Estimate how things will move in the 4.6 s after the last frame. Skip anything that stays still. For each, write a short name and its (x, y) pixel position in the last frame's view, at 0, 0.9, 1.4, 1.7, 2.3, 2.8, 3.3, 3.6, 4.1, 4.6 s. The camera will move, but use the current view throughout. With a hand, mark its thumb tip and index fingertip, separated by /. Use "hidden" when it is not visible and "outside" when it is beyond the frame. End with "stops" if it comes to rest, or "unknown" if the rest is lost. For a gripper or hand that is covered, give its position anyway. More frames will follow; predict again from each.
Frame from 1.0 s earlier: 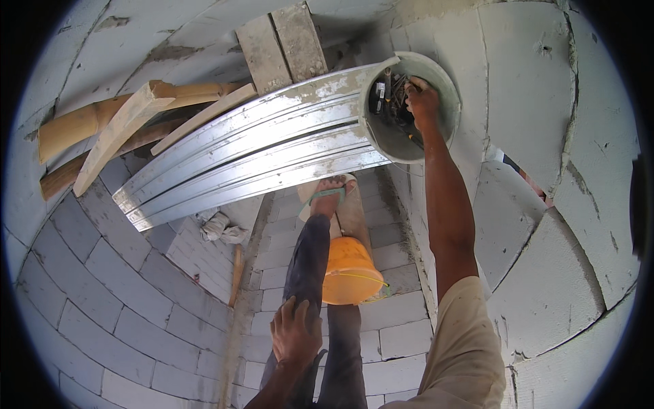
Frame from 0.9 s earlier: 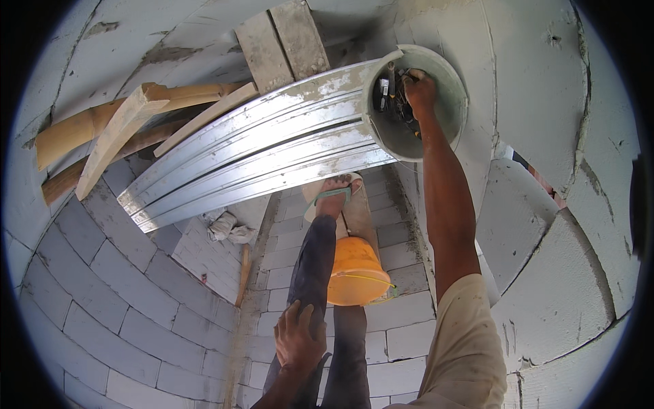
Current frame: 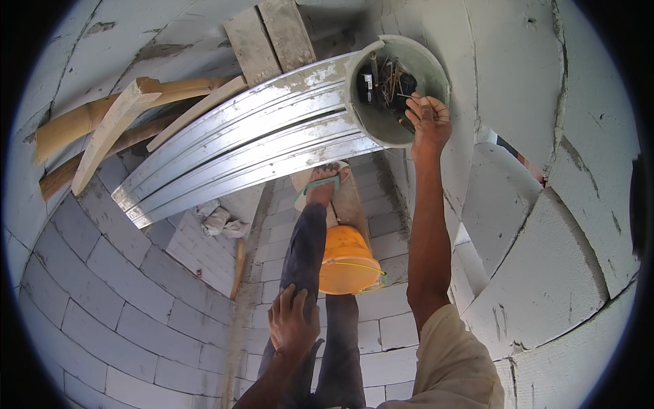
metal nail: (406, 96) hidden hidden outside outside outside outside outside stops
left hand: (315, 310)/(304, 291) (358, 330)/(365, 328) outside outside outside outside outside outside outside outside
right hand: (420, 100)/(422, 98) (373, 353)/(373, 343) outside outside outside outside outside outside outside outside

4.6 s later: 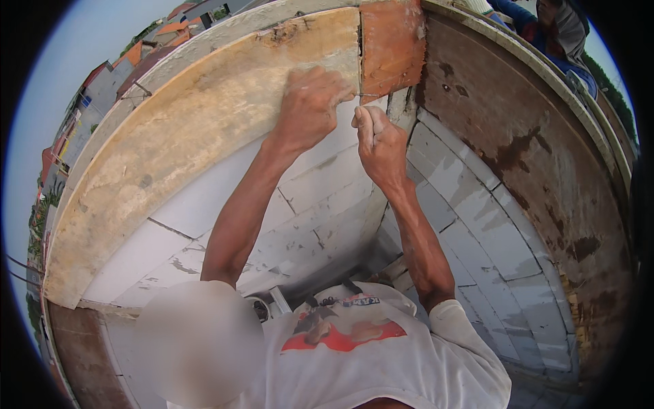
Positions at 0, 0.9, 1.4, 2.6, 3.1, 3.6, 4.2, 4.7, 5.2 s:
metal nail: (366, 95) (354, 93) hidden (336, 66) (325, 53) (335, 71) (345, 90) (346, 91) hidden
thin tie wire: (360, 70) (357, 64) (358, 53) (341, 25) (329, 23) (334, 48) (342, 60) (341, 61) (343, 45)
left hand: (327, 99)/(349, 94) (329, 97)/(347, 94) (334, 97)/(347, 96) (335, 70)/(331, 35) (324, 70)/(322, 50) (341, 87)/(342, 74) (338, 93)/(348, 87) (334, 94)/(343, 84) (344, 93)/(351, 85)
right hand: (357, 110)/(357, 120) (359, 77)/(365, 93) (348, 71)/(347, 86) (334, 43)/(353, 28) (338, 26)/(342, 23) (233, 43)/(253, 10) (223, 38)/(266, 16) (225, 39)/(261, 11) (535, 30)/(550, 8)

